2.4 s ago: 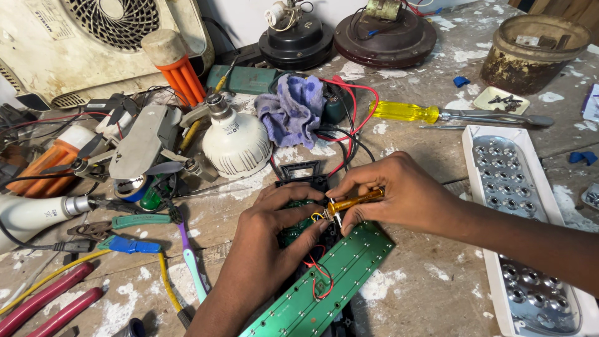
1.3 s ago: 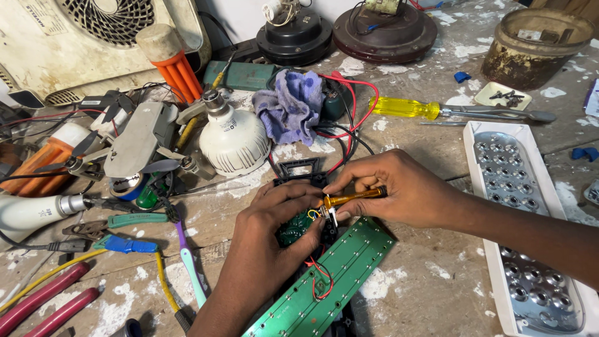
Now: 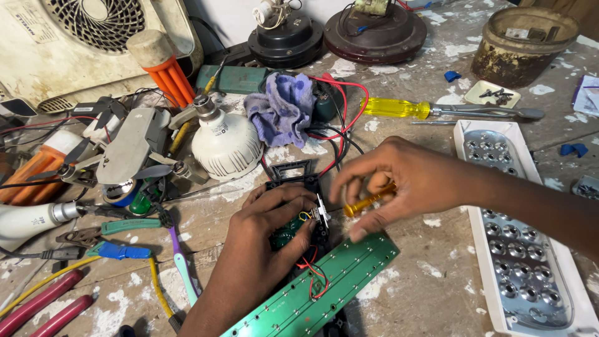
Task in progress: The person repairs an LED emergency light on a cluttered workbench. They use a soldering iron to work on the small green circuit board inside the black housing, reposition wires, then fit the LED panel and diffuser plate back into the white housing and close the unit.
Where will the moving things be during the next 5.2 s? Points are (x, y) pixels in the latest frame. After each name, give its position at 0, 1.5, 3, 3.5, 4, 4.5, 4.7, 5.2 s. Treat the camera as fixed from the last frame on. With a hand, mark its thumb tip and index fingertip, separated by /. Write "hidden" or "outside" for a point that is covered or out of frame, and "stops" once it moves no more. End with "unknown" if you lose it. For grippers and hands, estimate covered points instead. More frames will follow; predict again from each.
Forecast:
small amber screwdriver: (368, 201) (350, 197) (350, 199) (350, 201) (351, 200) (330, 158) (336, 176) (327, 186)
left hand: (305, 234)/(310, 209) (306, 230)/(310, 209) (309, 231)/(313, 210) (299, 236)/(303, 207) (297, 243)/(290, 220) (295, 237)/(289, 216) (292, 244)/(293, 217) (293, 244)/(292, 216)
right hand: (358, 241)/(332, 205) (335, 220)/(334, 204) (337, 225)/(326, 202) (336, 228)/(328, 199) (336, 225)/(325, 197) (342, 179)/(323, 177) (348, 173)/(328, 166) (333, 196)/(319, 185)

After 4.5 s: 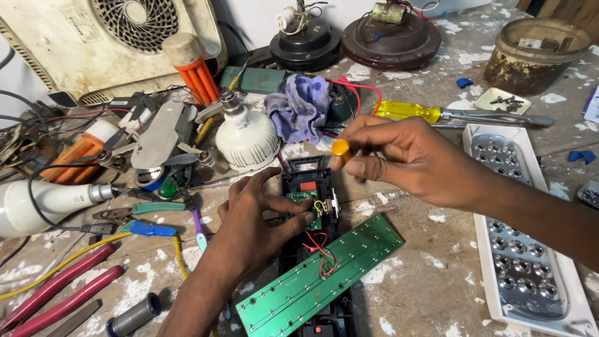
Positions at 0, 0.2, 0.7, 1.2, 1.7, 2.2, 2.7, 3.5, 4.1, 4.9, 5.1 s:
small amber screwdriver: (343, 151) (348, 167) (339, 177) (350, 150) (397, 180) (479, 183) outside (589, 195) outside (354, 190) (328, 194)
small green circuit board: (303, 210) (304, 209) (303, 211) (302, 209) (300, 211) (293, 203) (293, 203) (293, 203) (293, 203) (300, 211) (303, 214)
left hand: (307, 226)/(301, 207) (303, 232)/(305, 209) (304, 232)/(304, 207) (307, 235)/(309, 211) (297, 232)/(306, 207) (465, 254)/(467, 219) (536, 246)/(531, 230) (514, 243)/(533, 222) (475, 222)/(485, 192) (297, 220)/(304, 198) (296, 224)/(302, 195)
right hand: (353, 170)/(335, 169) (359, 164)/(341, 157) (344, 186)/(332, 175) (360, 177)/(349, 157) (409, 200)/(389, 176) (484, 204)/(463, 178) outside (596, 208)/outside outside (358, 202)/(328, 187) (336, 199)/(304, 189)

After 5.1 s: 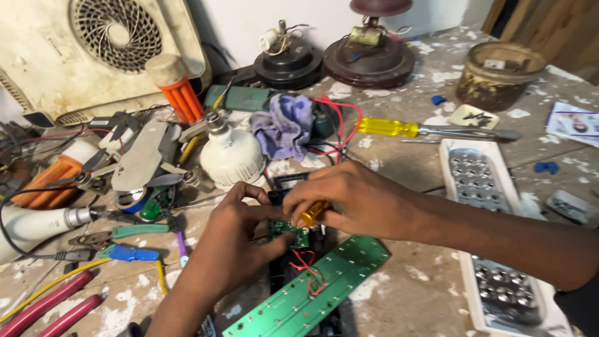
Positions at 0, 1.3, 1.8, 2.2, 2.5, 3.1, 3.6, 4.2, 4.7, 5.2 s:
small amber screwdriver: (314, 212) (321, 189) (325, 176) (321, 183) (320, 183) (320, 185) (318, 186) (304, 201) (296, 203) (281, 203)
left hand: (283, 242)/(289, 212) (290, 244)/(292, 229) (289, 244)/(291, 230) (289, 244)/(291, 230) (289, 245)/(291, 230) (288, 244)/(292, 230) (288, 244)/(292, 230) (287, 248)/(289, 227) (287, 246)/(289, 234) (287, 244)/(285, 238)
right hand: (322, 216)/(290, 208) (309, 210)/(303, 203) (319, 174)/(319, 181) (315, 191)/(315, 198) (313, 191)/(316, 197) (310, 197)/(316, 198) (306, 207)/(313, 199) (300, 222)/(274, 181) (295, 222)/(268, 186) (296, 212)/(256, 182)

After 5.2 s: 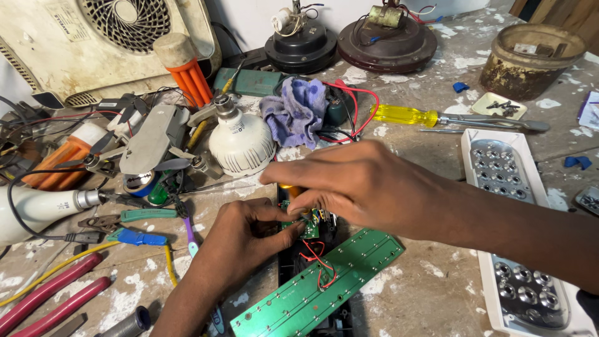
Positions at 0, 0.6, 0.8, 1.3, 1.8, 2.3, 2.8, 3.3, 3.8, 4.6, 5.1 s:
small amber screwdriver: (293, 192) (283, 202) (285, 188) (281, 194) (281, 187) (292, 193) (296, 181) (284, 186) (281, 191) (291, 182) (288, 181)
left hand: (297, 233)/(295, 227) (295, 233)/(296, 228) (295, 232)/(296, 221) (290, 235)/(290, 226) (292, 235)/(295, 225) (294, 236)/(294, 230) (292, 236)/(292, 209) (292, 238)/(287, 228) (291, 238)/(285, 226) (296, 236)/(294, 223) (294, 237)/(291, 225)
right hand: (308, 201)/(267, 169) (306, 203)/(254, 188) (303, 190)/(258, 168) (304, 197)/(253, 175) (286, 210)/(265, 165) (295, 205)/(265, 177) (308, 194)/(268, 172) (295, 203)/(267, 169) (284, 217)/(264, 173) (290, 207)/(270, 166) (292, 201)/(269, 161)

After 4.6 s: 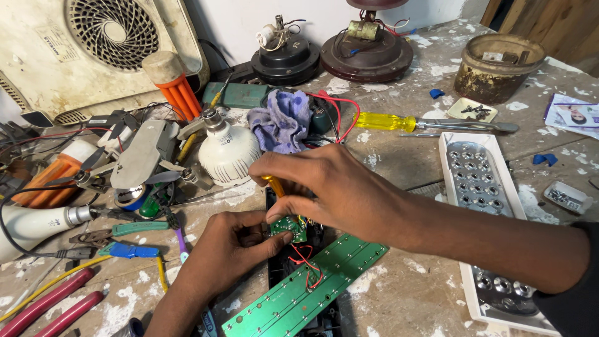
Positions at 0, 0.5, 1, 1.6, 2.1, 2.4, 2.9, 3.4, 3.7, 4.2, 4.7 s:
small amber screwdriver: (277, 188) (274, 188) (284, 198) (291, 198) (288, 201) (287, 203) (273, 190) (293, 181) (294, 181) (276, 196) (290, 182)
right hand: (277, 213)/(256, 174) (278, 207)/(256, 169) (294, 203)/(263, 197) (303, 206)/(282, 197) (279, 224)/(292, 182) (280, 227)/(279, 208) (266, 209)/(275, 201) (295, 203)/(296, 199) (290, 213)/(290, 203) (275, 225)/(290, 203) (295, 210)/(289, 208)

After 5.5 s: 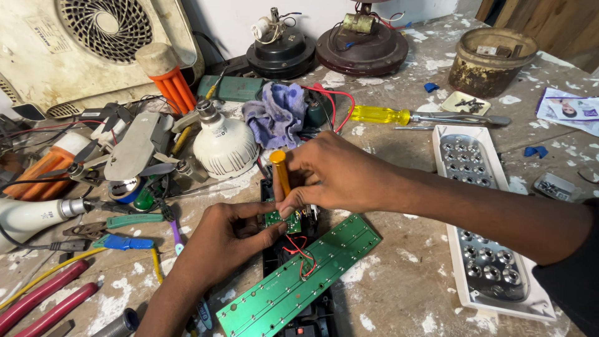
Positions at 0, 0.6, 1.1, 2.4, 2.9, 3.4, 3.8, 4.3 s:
small amber screwdriver: (282, 174) (289, 178) (317, 143) (561, 174) (545, 184) (532, 183) (562, 164) (506, 154)
small green circuit board: (283, 220) (283, 220) (281, 215) (284, 208) stops
left hand: (277, 233)/(278, 212) (279, 232)/(279, 211) (273, 235)/(274, 212) (516, 220)/(517, 197) (518, 221)/(508, 216) (515, 214)/(502, 210) (515, 209)/(512, 194) (428, 183)/(432, 163)
right hand: (285, 208)/(282, 196) (288, 210)/(292, 198) (307, 172)/(303, 167) (576, 191)/(566, 178) (564, 196)/(577, 191) (555, 199)/(553, 187) (572, 184)/(552, 168) (507, 183)/(492, 167)

